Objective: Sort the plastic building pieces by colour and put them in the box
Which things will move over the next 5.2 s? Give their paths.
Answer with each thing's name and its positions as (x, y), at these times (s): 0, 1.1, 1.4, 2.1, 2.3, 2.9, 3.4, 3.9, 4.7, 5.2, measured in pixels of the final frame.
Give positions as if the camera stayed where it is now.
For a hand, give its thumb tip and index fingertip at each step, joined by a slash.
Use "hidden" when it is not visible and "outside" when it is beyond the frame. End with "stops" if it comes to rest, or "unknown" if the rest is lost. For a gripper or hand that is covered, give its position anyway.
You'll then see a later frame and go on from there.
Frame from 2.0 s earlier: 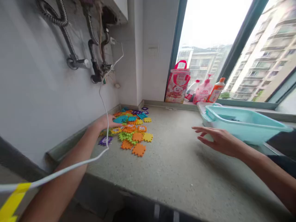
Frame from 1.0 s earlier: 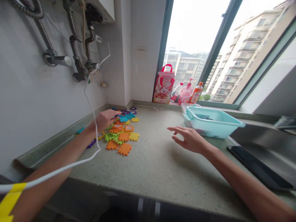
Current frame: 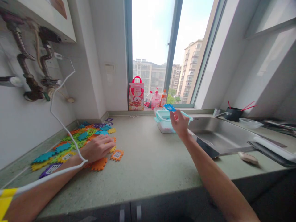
wide cluster of teal tiles: hidden hidden hidden hidden hidden hidden hidden hidden (141, 146) (150, 151)
left hand: (112, 145)/(114, 148) (105, 141)/(103, 139) (77, 142)/(64, 145) unknown
right hand: (170, 113)/(170, 114) (144, 145)/(145, 153) (142, 148)/(143, 156) (143, 150)/(140, 153) (143, 150)/(140, 154) (145, 146)/(144, 149) (134, 141)/(131, 138) (109, 127)/(111, 127) (146, 128)/(146, 131) (150, 132)/(149, 135)

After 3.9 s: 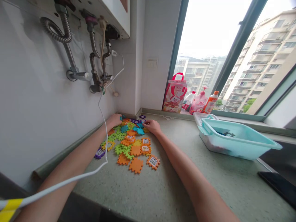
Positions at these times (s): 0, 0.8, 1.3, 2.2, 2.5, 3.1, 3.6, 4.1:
wide cluster of teal tiles: hidden (182, 159) (195, 173) stops
small cluster of teal tiles: hidden (186, 145) (190, 151) (187, 152) (186, 151) stops
teal plastic tile: hidden hidden (176, 140) (164, 138) stops
left hand: (121, 122)/(122, 119) (179, 161)/(181, 160) (178, 146)/(173, 141) (184, 158)/(185, 145) (181, 156)/(185, 147) (185, 157)/(183, 149) (185, 156)/(182, 148) (181, 145)/(182, 147)
right hand: (143, 123)/(144, 124) (190, 138)/(186, 140) (194, 144)/(190, 146) (198, 159)/(188, 142) (193, 157)/(187, 143) (190, 157)/(186, 146) (190, 157)/(186, 144) (189, 155)/(189, 155)

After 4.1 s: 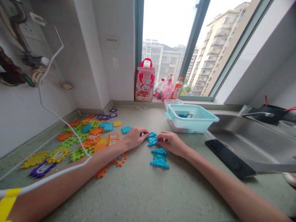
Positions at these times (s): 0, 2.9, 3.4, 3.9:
teal plastic tile: (87, 128) (83, 130) (94, 112) (157, 118)
right hand: (156, 143)/(156, 142) (83, 134)/(85, 129) (92, 106)/(95, 109) (161, 121)/(159, 116)

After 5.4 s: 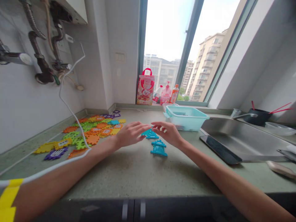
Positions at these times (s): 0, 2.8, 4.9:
left hand: (144, 134)/(151, 128) (132, 134)/(133, 134) unknown
right hand: (153, 128)/(151, 126) (173, 120)/(166, 113) (165, 127)/(162, 126)

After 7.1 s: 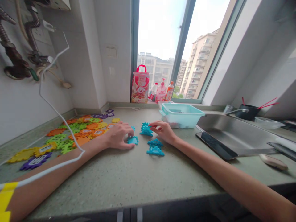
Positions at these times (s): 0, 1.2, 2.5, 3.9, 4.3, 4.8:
small cluster of teal tiles: (146, 131) (146, 131) (146, 133) (148, 136) stops
teal plastic tile: (145, 126) (154, 120) hidden hidden hidden hidden
left hand: (134, 146)/(132, 138) (142, 139)/(144, 133) (140, 137)/(141, 128) (142, 143)/(146, 127) (140, 139)/(145, 124) (133, 136)/(136, 128)
right hand: (150, 128)/(148, 127) (159, 119)/(157, 119) (148, 132)/(149, 125) (145, 137)/(144, 129) (144, 140)/(144, 129) (145, 137)/(144, 127)

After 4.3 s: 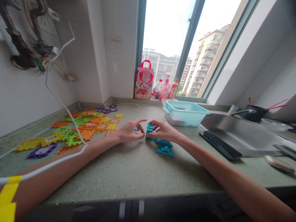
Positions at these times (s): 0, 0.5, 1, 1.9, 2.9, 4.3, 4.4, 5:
teal plastic tile: (136, 129) (135, 127) (135, 127) (139, 120) (153, 122) hidden hidden hidden
left hand: (143, 134)/(148, 120) (136, 131)/(138, 124) (136, 131)/(138, 124) (139, 126)/(141, 113) (153, 127)/(152, 120) (147, 139)/(145, 135) (150, 140)/(145, 136) (147, 133)/(146, 132)
right hand: (147, 135)/(147, 125) (148, 132)/(147, 122) (151, 134)/(147, 121) (151, 123)/(151, 114) (151, 128)/(148, 115) (155, 134)/(155, 135) (155, 134)/(155, 135) (156, 132)/(156, 132)

